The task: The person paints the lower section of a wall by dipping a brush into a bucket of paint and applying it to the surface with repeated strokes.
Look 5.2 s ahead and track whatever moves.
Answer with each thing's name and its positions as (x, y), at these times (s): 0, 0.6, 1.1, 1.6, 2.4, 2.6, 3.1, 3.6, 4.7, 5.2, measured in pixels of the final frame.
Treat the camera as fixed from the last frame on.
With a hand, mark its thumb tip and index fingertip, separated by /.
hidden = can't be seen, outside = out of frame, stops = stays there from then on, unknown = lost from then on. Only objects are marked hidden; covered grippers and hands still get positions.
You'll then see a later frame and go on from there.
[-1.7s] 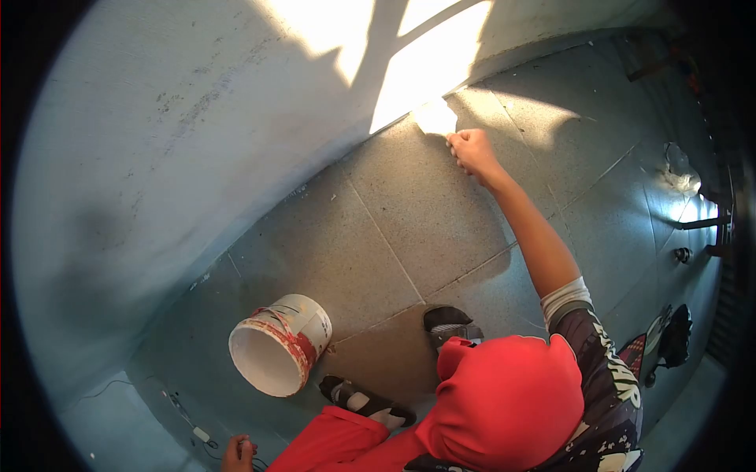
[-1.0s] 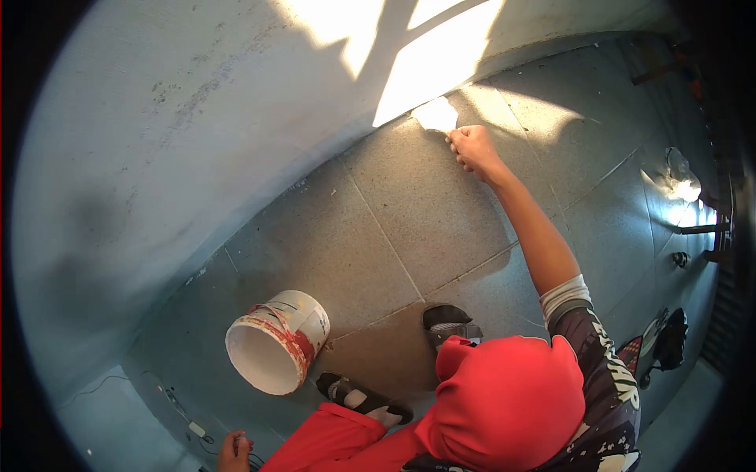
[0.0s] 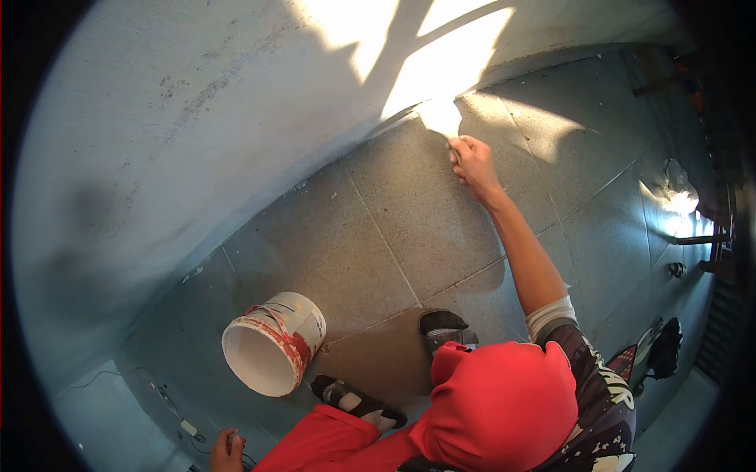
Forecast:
wide white paintbrush: (445, 125) (442, 143) (441, 131) (436, 140) (431, 133) (422, 139) (449, 122) (458, 130) (477, 101) hidden
left hand: (237, 437)/(235, 433) (238, 437)/(232, 431) (235, 434)/(234, 429) (238, 437)/(233, 432) (238, 441)/(232, 435) (238, 440)/(232, 434) (237, 441)/(232, 434) (245, 451)/(237, 444) (247, 449)/(238, 432) (260, 440)/(252, 414)
right hand: (454, 141)/(454, 154) (451, 159)/(453, 168) (446, 148)/(446, 157) (442, 155)/(439, 163) (435, 154)/(437, 163) (427, 155)/(429, 163) (456, 137)/(455, 145) (467, 141)/(468, 151) (487, 110)/(483, 122) outside/(608, 9)

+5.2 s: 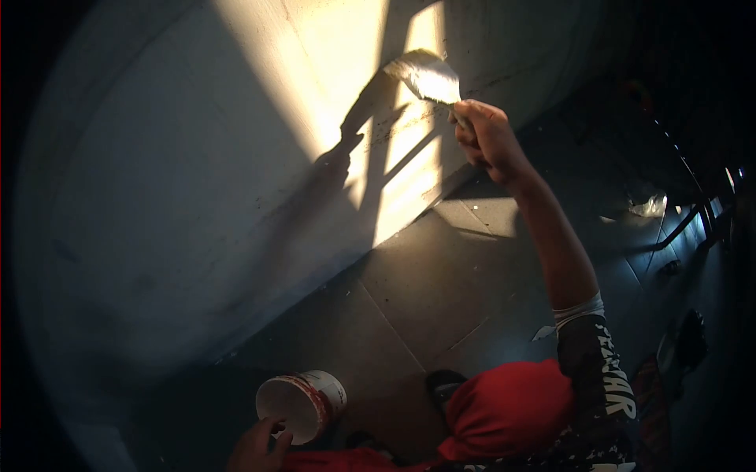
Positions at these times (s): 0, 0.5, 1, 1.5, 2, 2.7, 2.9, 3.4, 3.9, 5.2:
wide white paintbrush: (435, 86) (439, 210) (441, 153) (443, 179) (427, 179) (346, 303) (293, 334) (280, 376) (283, 403) (297, 409)
left hand: (286, 435)/(282, 421) (273, 437)/(270, 425) (279, 426)/(274, 419) (281, 426)/(278, 419) (345, 383)/(333, 374) (433, 414)/(437, 398) (440, 424)/(444, 407) (469, 453)/(474, 424) (485, 427)/(490, 381) (334, 456)/(339, 460)
right hand: (458, 111)/(455, 127) (444, 213)/(446, 223) (455, 169)/(454, 182) (449, 182)/(454, 196) (440, 189)/(443, 203) (358, 303)/(381, 310) (300, 340)/(322, 345) (286, 381)/(295, 374) (293, 404)/(291, 394) (301, 406)/(304, 403)

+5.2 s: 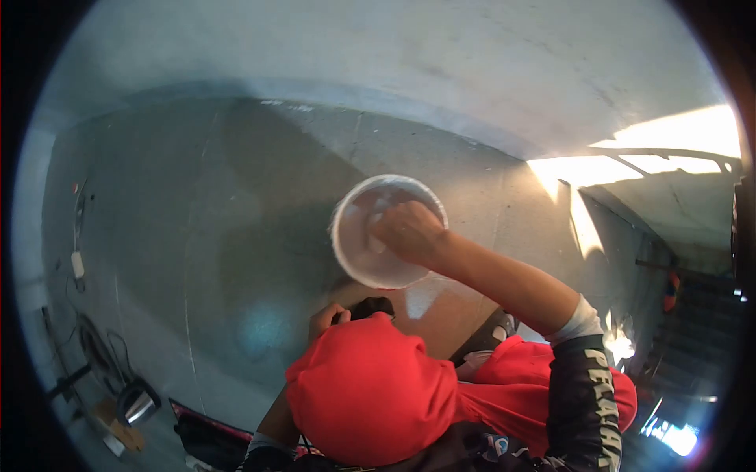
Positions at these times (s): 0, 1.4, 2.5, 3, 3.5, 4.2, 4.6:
wide white paintbrush: (376, 234) (415, 226) (518, 227) (656, 208) (683, 187) (635, 192) hidden
left hand: (344, 313)/(345, 322) (310, 319)/(314, 325) (320, 295)/(320, 302) (357, 318)/(347, 320) (494, 349)/(481, 335) (469, 348)/(456, 334) (461, 347)/(448, 331)
right hand: (390, 234)/(391, 234) (453, 221)/(448, 229) (543, 228)/(538, 252) (655, 223)/(643, 230) (682, 197)/(677, 209) (637, 201)/(632, 211) unknown

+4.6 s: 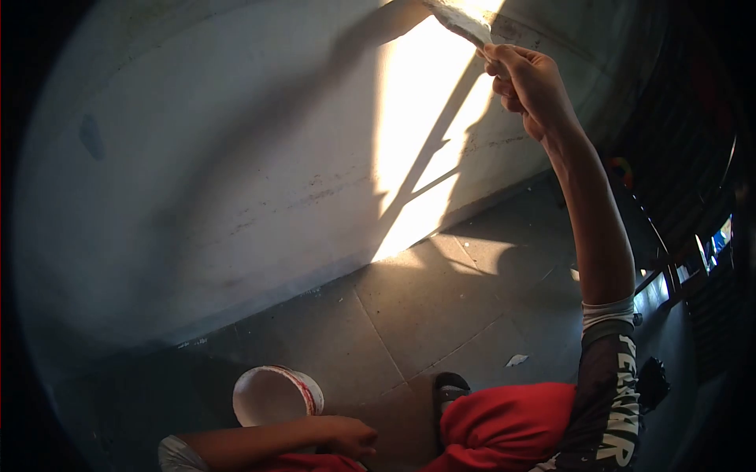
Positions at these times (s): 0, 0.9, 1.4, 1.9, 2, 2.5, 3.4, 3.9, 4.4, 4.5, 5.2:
wide white paintbrush: (467, 26) outside (443, 110) outside outside outside (465, 134) (454, 196) (473, 132) (457, 194) (469, 177)
left hand: (374, 451)/(365, 443) (377, 451)/(368, 443) (392, 451)/(384, 441) (390, 450)/(387, 440) (393, 450)/(389, 440) (388, 455)/(388, 445) (381, 454)/(380, 443) (375, 459)/(364, 451) (373, 455)/(365, 447) (375, 454)/(366, 447) (380, 451)/(370, 445)
right hand: (486, 52)/(490, 72) (496, 26)/(489, 23) (466, 116)/(462, 109) outside (473, 19)/(472, 14) outside outside (462, 198)/(467, 194) (481, 150)/(484, 149) (465, 202)/(468, 198) (477, 187)/(481, 183)

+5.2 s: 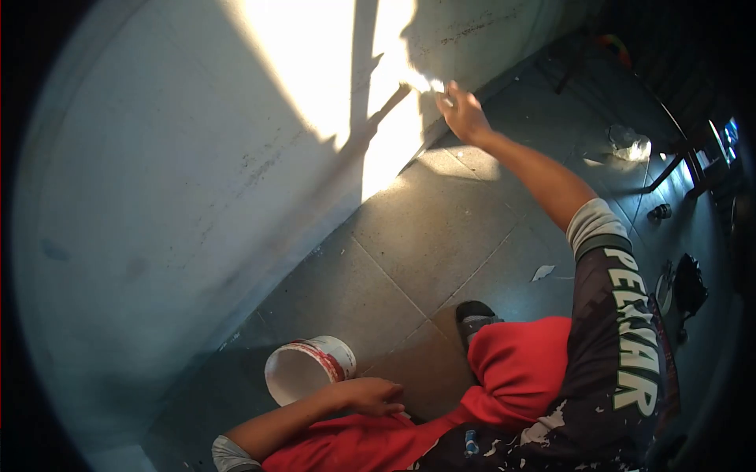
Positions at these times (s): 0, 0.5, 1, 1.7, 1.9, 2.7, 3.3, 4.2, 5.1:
wide white paintbrush: (428, 85) (400, 138) (367, 206) (275, 396) (291, 390) (303, 382) (292, 385) (399, 255) (447, 100)
white and red paint bucket: (308, 372) (308, 372) (308, 372) (308, 372) (308, 372) (308, 372) (308, 372) (354, 317) (409, 286)
left hand: (404, 407)/(396, 400) (402, 406)/(394, 399) (396, 418)/(387, 411) (415, 432)/(417, 417) (413, 434)/(418, 419) (409, 434)/(412, 416) (322, 445)/(324, 436) (296, 325)/(326, 332) (460, 316)/(432, 292)
right hand: (440, 93)/(444, 87) outside (381, 207)/(384, 195) (282, 388)/(271, 386) (296, 385)/(288, 385) (313, 377)/(312, 376) (295, 369)/(307, 367) (432, 239)/(441, 245) (459, 109)/(462, 113)

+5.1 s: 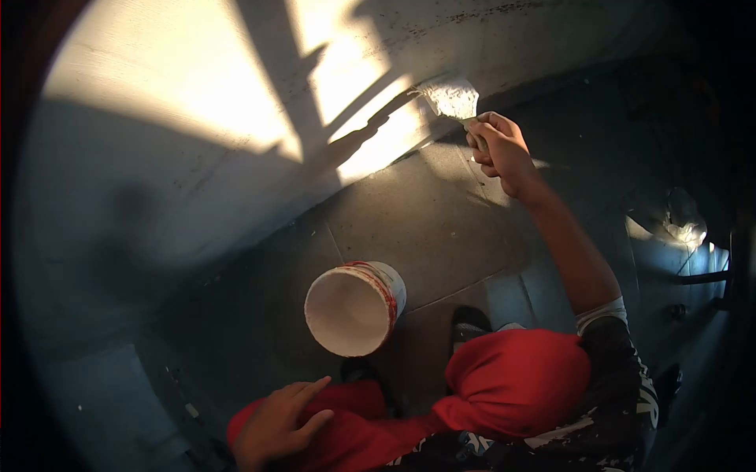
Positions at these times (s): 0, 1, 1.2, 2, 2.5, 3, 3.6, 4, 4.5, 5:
wide white paintbrush: (458, 105) (446, 133) (452, 155) (443, 154) (433, 141) (422, 166) (422, 146) (424, 153) (384, 51) (426, 159)
left hand: (330, 414)/(322, 375) (297, 339)/(296, 322) (288, 349)/(287, 333) (283, 354)/(281, 337) (277, 359)/(275, 341) (273, 366)/(270, 347) (273, 371)/(269, 350) (271, 372)/(267, 351) (280, 374)/(273, 352) (279, 383)/(271, 359)
right hand: (472, 123)/(476, 131) (455, 147)/(453, 154) (459, 165)/(458, 174) (449, 166)/(449, 174) (440, 162)/(437, 170) (428, 175)/(429, 184) (429, 159)/(428, 170) (433, 170)/(432, 182) (406, 88)/(410, 115) (431, 159)/(432, 174)

